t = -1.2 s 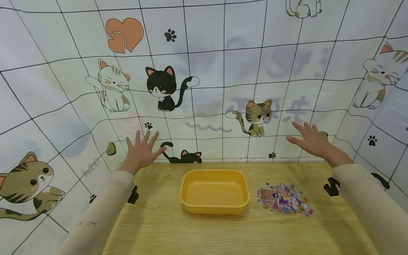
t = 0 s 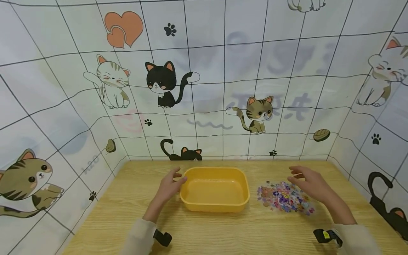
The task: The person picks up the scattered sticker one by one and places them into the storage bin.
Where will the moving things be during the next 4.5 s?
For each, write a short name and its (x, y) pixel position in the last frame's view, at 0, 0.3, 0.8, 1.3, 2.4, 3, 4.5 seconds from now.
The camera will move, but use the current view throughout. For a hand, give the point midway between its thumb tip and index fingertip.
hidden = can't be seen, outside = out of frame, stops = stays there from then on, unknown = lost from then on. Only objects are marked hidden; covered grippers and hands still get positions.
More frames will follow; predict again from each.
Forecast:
left hand: (186, 173) (187, 176) (188, 180) (188, 182) (188, 188) (188, 188) (189, 182)
right hand: (291, 173) (293, 176) (297, 184) (300, 193) (301, 195) (296, 190) (306, 189)

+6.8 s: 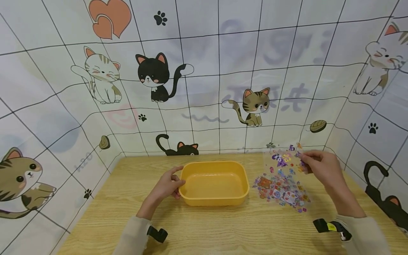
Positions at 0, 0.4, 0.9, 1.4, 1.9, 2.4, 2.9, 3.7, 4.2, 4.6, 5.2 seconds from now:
clear sticker sheet with purple ponies: (284, 159) (279, 157) (271, 156) (262, 158) (250, 160) (242, 161) (231, 161) (219, 166) (215, 171) (214, 174) (213, 184)
right hand: (304, 154) (299, 153) (291, 153) (280, 155) (268, 153) (257, 155) (246, 155) (232, 160) (226, 165) (225, 170) (223, 177)

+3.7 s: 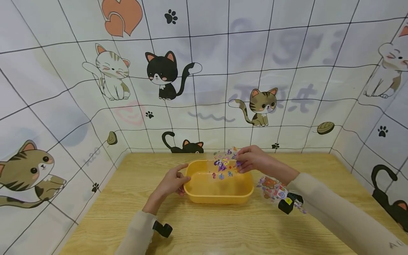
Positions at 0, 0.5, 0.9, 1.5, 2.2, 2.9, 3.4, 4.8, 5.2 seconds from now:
clear sticker sheet with purple ponies: (225, 165) (220, 169) (220, 173) (219, 182) (218, 184) (220, 184) stops
right hand: (238, 159) (232, 164) (231, 169) (228, 176) (229, 175) (234, 177) (235, 179) (254, 164) (288, 170)

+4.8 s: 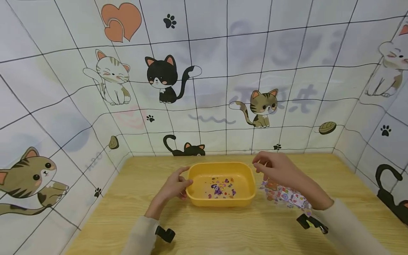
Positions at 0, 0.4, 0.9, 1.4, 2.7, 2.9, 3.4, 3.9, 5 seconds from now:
clear sticker sheet with brown and white bears: (288, 194) (288, 194) (288, 194) (288, 194) (295, 194) (296, 194) (298, 194) (299, 194) (301, 182)
right hand: (256, 166) (291, 171) (308, 183) (314, 196) (320, 192) (320, 189) unknown

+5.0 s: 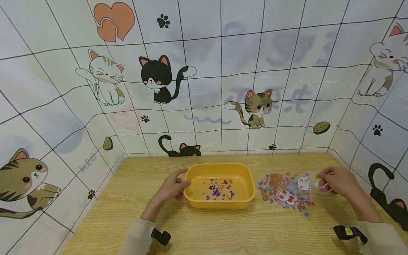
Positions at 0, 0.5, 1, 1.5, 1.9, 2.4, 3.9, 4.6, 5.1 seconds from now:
clear sticker sheet with brown and white bears: (296, 182) (297, 175) (298, 169) (295, 166) (292, 164) (283, 164) (255, 167) (243, 169) (237, 171)
right hand: (323, 175) (325, 168) (327, 162) (324, 159) (323, 158) (311, 155) (278, 157) (265, 157) (257, 158)

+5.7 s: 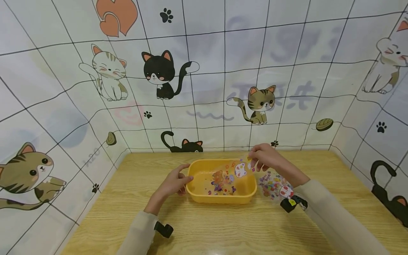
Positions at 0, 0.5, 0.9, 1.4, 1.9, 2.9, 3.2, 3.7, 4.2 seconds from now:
clear sticker sheet with brown and white bears: (234, 172) (228, 175) (224, 174) (220, 173) (221, 177) (222, 177) (221, 178) (220, 182) (220, 183)
right hand: (251, 156) (244, 159) (239, 161) (235, 161) (234, 162) (236, 163) stops

